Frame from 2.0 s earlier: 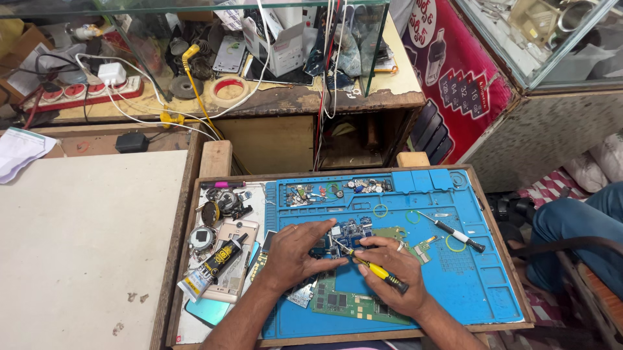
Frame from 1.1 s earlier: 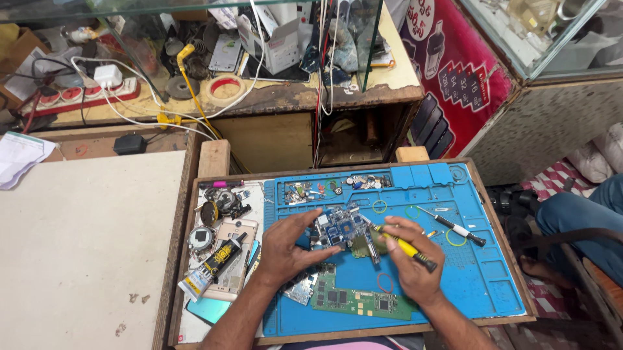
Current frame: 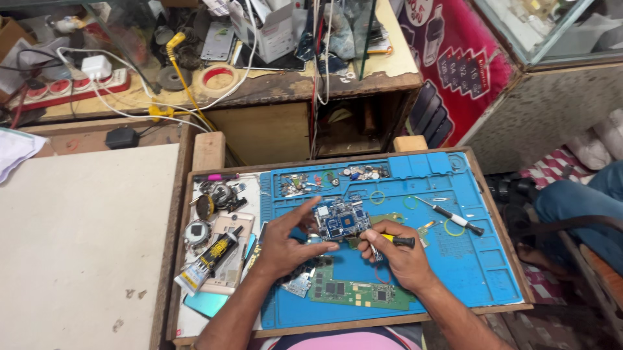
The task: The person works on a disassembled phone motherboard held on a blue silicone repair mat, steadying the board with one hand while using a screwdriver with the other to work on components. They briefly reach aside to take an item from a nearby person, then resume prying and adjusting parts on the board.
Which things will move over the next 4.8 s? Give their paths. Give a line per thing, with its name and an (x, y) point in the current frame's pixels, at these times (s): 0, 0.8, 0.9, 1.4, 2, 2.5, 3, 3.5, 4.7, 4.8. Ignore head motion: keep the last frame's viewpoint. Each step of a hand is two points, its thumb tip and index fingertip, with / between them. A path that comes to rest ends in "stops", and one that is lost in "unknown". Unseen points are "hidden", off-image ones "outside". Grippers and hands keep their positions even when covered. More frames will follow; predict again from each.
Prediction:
blue circuit board: (342, 221) (361, 229) (358, 234) (350, 241) (346, 241) (350, 239) (353, 237) (341, 238) (343, 250) (341, 251)
yellow and black screwdriver: (389, 238) (410, 251) (408, 256) (395, 264) (390, 266) (390, 268) (396, 260) (414, 262) (379, 287) (378, 286)
left hand: (332, 250)/(317, 199) (328, 230)/(331, 225) (328, 233)/(330, 227) (321, 240)/(324, 237) (318, 239)/(317, 223) (325, 243)/(323, 228) (341, 269)/(328, 211) (336, 263)/(317, 216) (338, 278)/(325, 232) (338, 278)/(325, 234)
right hand: (371, 234)/(363, 238) (392, 247)/(386, 255) (388, 254)/(384, 262) (374, 262)/(373, 271) (368, 263)/(371, 274) (367, 266)/(374, 278) (374, 259)/(372, 268) (399, 254)/(396, 246) (363, 286)/(357, 272) (363, 285)/(356, 272)

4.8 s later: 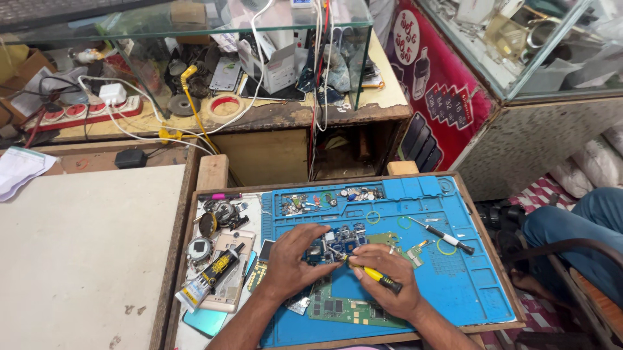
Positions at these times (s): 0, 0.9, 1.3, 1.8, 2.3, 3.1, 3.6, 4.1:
blue circuit board: (341, 243) (334, 244) (335, 243) (333, 245) (331, 247) stops
yellow and black screwdriver: (372, 273) (381, 261) (382, 260) (379, 261) stops
left hand: (338, 267)/(327, 228) (329, 268)/(310, 228) (331, 271)/(312, 226) (327, 269)/(309, 228) (326, 276)/(313, 229) (322, 278)/(313, 232) stops
right hand: (359, 273)/(353, 261) (362, 253)/(353, 262) (364, 253)/(355, 265) (361, 254)/(353, 266) (359, 255)/(352, 268) stops

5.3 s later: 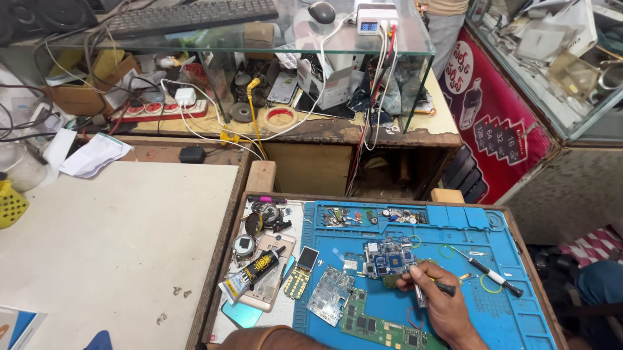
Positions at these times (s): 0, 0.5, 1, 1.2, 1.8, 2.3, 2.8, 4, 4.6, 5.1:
yellow and black screwdriver: (435, 283) (445, 282) (435, 281) (436, 281) (433, 279) (435, 280) (434, 281) (410, 289) (419, 287) (419, 286)
right hand: (415, 271)/(406, 280) (426, 268)/(416, 278) (415, 268)/(405, 281) (415, 270)/(406, 281) (415, 269)/(405, 276) (416, 269)/(406, 277) (416, 271)/(406, 279) (398, 291)/(396, 275) (406, 287)/(400, 275) (406, 287)/(401, 274)

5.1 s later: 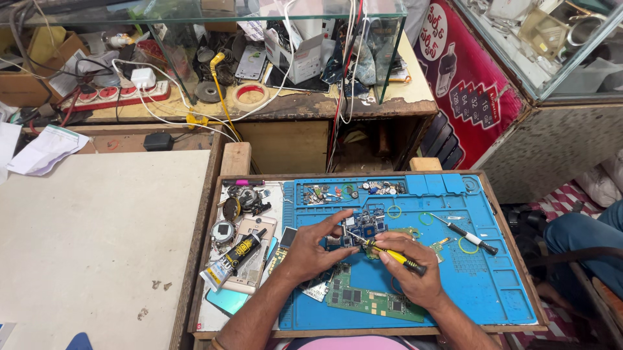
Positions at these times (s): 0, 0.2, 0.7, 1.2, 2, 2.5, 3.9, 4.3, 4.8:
blue circuit board: (364, 228) (362, 229) (362, 230) (349, 217) (362, 226) (361, 228) (355, 230) (352, 230) (349, 234)
yellow and black screwdriver: (395, 256) (393, 258) (395, 255) (415, 236) (406, 248) (406, 248) (401, 250) (398, 251) (396, 254)
left hand: (355, 255)/(350, 209) (354, 254)/(349, 209) (353, 255)/(349, 210) (344, 243)/(333, 198) (353, 254)/(341, 207) (352, 256)/(339, 213) (350, 255)/(338, 212) (350, 257)/(338, 211) (351, 262)/(341, 212)
right hand: (383, 258)/(378, 246) (381, 260)/(375, 249) (384, 259)/(377, 247) (403, 237)/(396, 229) (390, 243)/(382, 249) (391, 244)/(383, 251) (388, 246)/(379, 252) (385, 248)/(377, 256) (383, 252)/(375, 260)

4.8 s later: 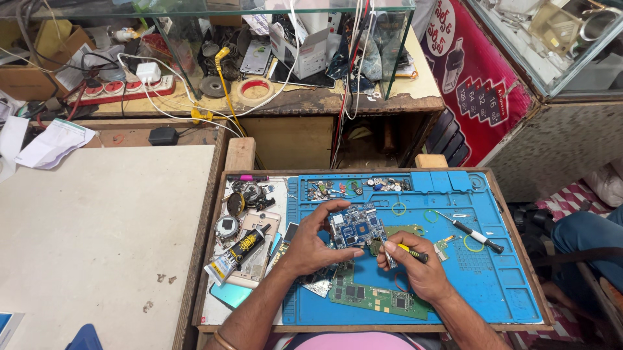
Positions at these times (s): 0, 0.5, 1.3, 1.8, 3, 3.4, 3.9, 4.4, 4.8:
blue circuit board: (356, 227) (354, 229) (357, 225) (361, 222) (367, 228) stops
yellow and black screwdriver: (404, 248) (402, 250) (403, 249) (406, 249) (413, 247) stops
left hand: (358, 255)/(349, 204) (358, 255)/(350, 207) (357, 248)/(343, 205) (359, 246)/(341, 202) (366, 251)/(350, 209) stops

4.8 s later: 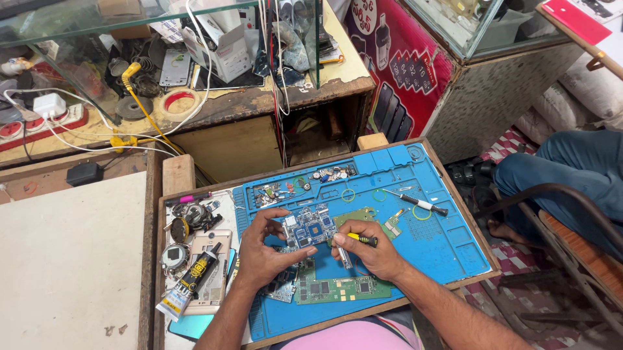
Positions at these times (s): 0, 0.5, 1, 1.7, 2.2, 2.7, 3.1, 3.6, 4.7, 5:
yellow and black screwdriver: (355, 237) (353, 236) (356, 238) (356, 236) (358, 237) (359, 237) (358, 237) (357, 236) (552, 111) (528, 144)
left hand: (312, 254)/(287, 215) (309, 252)/(286, 213) (305, 251)/(284, 212) (307, 250)/(286, 211) (311, 253)/(290, 215) (313, 256)/(293, 216) (314, 257)/(293, 219) (313, 257)/(294, 220) (301, 253)/(287, 219) (300, 247)/(286, 215)
right hand: (339, 238)/(336, 248) (337, 239)/(335, 246) (340, 240)/(339, 250) (340, 238)/(338, 249) (339, 237)/(339, 249) (340, 239)/(341, 251) (339, 238)/(341, 251) (340, 237)/(341, 249) (559, 103)/(549, 102) (527, 130)/(521, 130)

